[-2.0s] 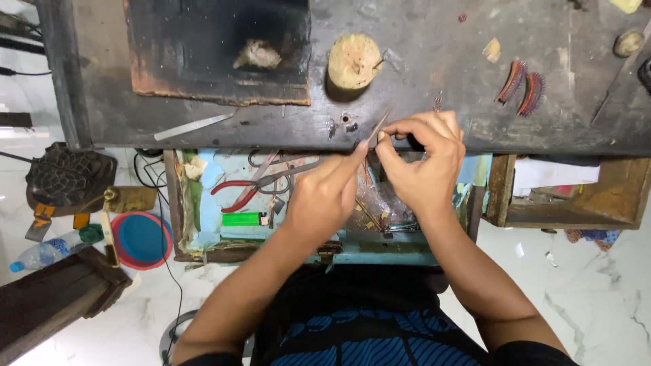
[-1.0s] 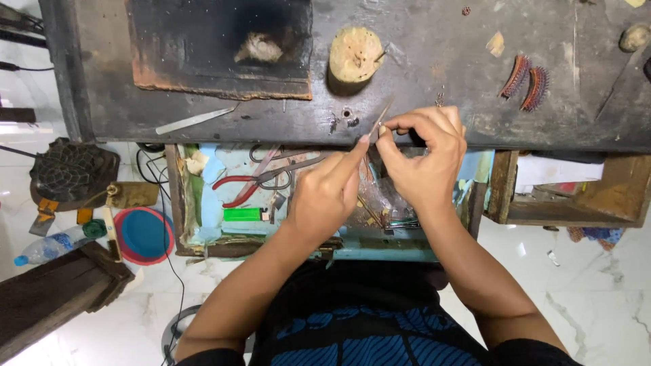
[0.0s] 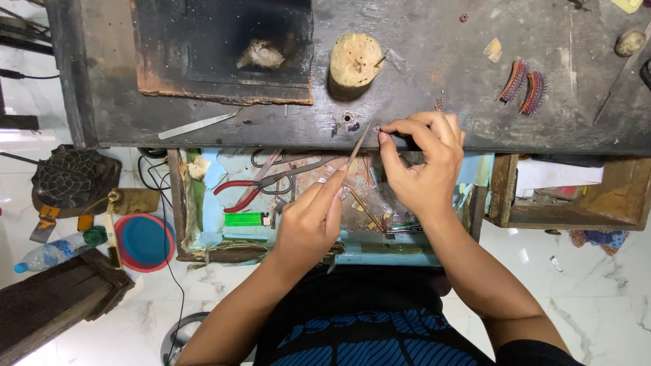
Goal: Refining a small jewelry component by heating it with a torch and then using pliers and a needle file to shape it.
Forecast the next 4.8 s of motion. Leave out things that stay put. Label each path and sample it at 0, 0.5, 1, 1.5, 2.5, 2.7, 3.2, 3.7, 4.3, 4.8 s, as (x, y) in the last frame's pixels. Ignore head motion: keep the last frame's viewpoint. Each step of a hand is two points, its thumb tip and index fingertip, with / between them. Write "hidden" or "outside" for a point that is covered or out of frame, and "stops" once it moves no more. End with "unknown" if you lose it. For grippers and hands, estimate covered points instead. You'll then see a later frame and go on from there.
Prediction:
red-handled needle file: (348, 164) (360, 165) (352, 161) (362, 161) (352, 156) (358, 162) (361, 159) (367, 152) (368, 144) (369, 142)
left hand: (337, 190)/(349, 171) (353, 188)/(364, 168) (347, 186)/(357, 165) (352, 185)/(364, 164) (344, 185)/(354, 164) (351, 186)/(362, 165) (353, 186)/(366, 164) (353, 180)/(367, 160) (354, 173)/(367, 153) (353, 174)/(366, 154)

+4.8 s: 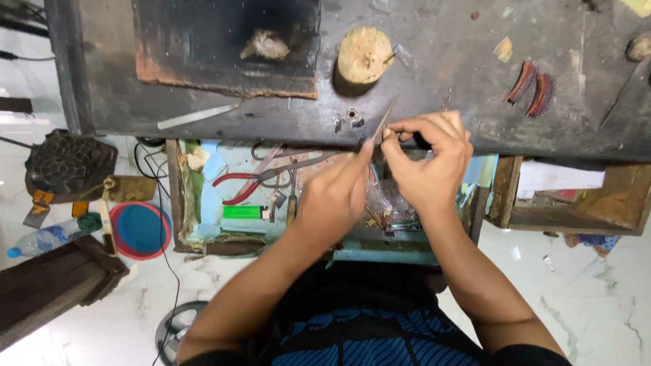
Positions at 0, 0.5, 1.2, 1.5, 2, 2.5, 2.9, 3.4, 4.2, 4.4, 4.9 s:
red-handled needle file: (372, 139) (364, 158) (372, 136) (373, 134) (369, 146) (365, 155) (372, 136) (347, 150) (354, 153) (371, 166) (393, 191)
tiny metal jewelry piece: (386, 127) (384, 128) (384, 129) (383, 127) (385, 127) (383, 127) (383, 126) (380, 128) (379, 189) (380, 197) (392, 213)
left hand: (356, 172)/(369, 151) (352, 180)/(366, 158) (355, 165)/(371, 145) (357, 164)/(373, 144) (352, 173)/(366, 154) (349, 180)/(365, 159) (354, 168)/(370, 148) (338, 175)/(351, 149) (374, 194)/(371, 190) (375, 204)/(376, 204) (382, 221)/(379, 222)
right hand: (388, 134)/(389, 132) (387, 134)/(388, 132) (387, 134)/(388, 133) (387, 134)/(388, 133) (388, 135)/(388, 132) (387, 134)/(388, 132) (388, 134)/(387, 132) (388, 133)/(387, 131) (393, 193)/(383, 189) (393, 203)/(387, 196) (401, 216)/(405, 197)

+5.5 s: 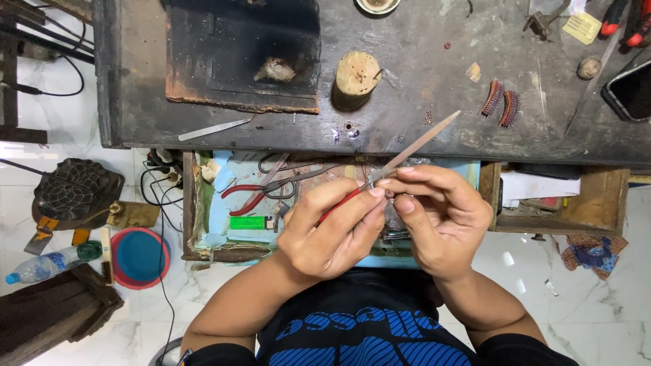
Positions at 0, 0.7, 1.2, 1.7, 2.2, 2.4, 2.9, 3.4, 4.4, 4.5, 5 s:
red-handled needle file: (388, 168) (383, 166) (380, 163) (382, 161) (386, 164) (387, 164) (374, 160) (335, 162) (351, 175) (350, 176) (363, 166)
tiny metal jewelry piece: (390, 194) (391, 193) (390, 191) (393, 190) (395, 191) (397, 192) (394, 183) (375, 140) (378, 142) stops
left hand: (380, 194)/(381, 194) (378, 180)/(374, 190) (372, 175)/(371, 188) (375, 176)/(372, 185) (378, 183)/(374, 187) (379, 186)/(374, 190) (373, 189)/(365, 184) (324, 187)/(334, 165) (343, 192)/(348, 177) (343, 190)/(350, 177) (348, 190)/(362, 173)
right hand: (401, 198)/(405, 177) (403, 196)/(403, 170) (400, 196)/(399, 169) (405, 191)/(398, 171) (411, 194)/(404, 169) (410, 197)/(404, 170) (400, 183)/(397, 178) (383, 139)/(380, 139) (387, 141)/(387, 140) (384, 144)/(384, 143) (382, 144)/(384, 144)

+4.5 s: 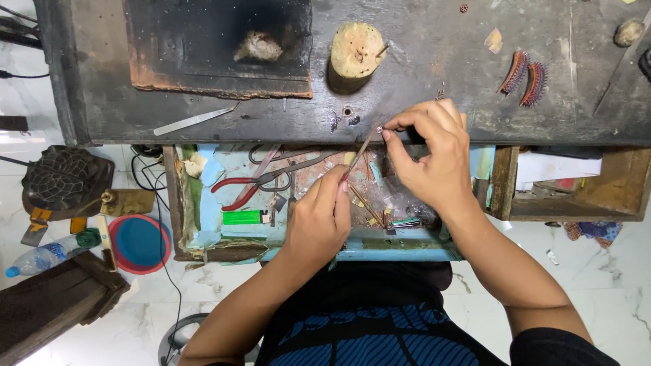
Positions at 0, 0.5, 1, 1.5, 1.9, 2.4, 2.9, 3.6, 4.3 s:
red-handled needle file: (350, 169) (364, 158) (366, 153) (367, 154) (364, 161) (370, 145) (358, 160) (367, 143) (365, 147)
left hand: (343, 185)/(349, 170) (348, 185)/(363, 166) (352, 182)/(366, 158) (353, 183)/(367, 161) (354, 182)/(368, 159) (356, 173)/(371, 151) (346, 183)/(360, 161) (352, 173)/(366, 149) (352, 170)/(367, 146)

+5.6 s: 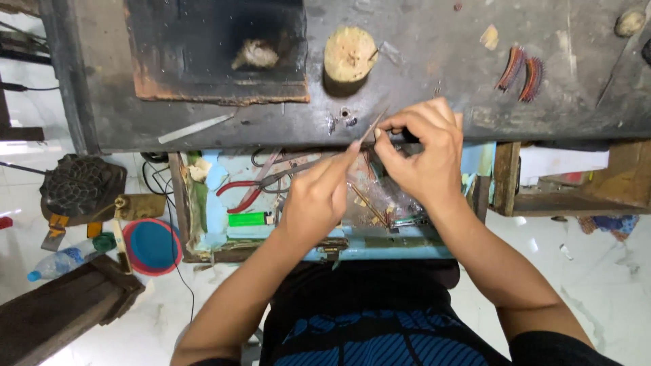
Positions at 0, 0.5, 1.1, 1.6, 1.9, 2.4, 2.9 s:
red-handled needle file: (359, 142) (359, 152) (360, 131) (321, 159) (329, 157) (344, 169) (353, 180)
tiny metal jewelry piece: (376, 127) (376, 127) (371, 125) (368, 132) (368, 185) (377, 208) (384, 217)
left hand: (338, 171)/(355, 156) (345, 178)/(359, 159) (348, 161)/(362, 139) (319, 186)/(336, 169) (357, 194)/(351, 179) (363, 217)/(363, 215) (375, 227)/(367, 224)
right hand: (378, 132)/(381, 131) (377, 132)/(380, 132) (378, 131)/(380, 131) (374, 134)/(373, 133) (377, 180)/(371, 182) (386, 211)/(381, 197) (388, 223)/(397, 187)

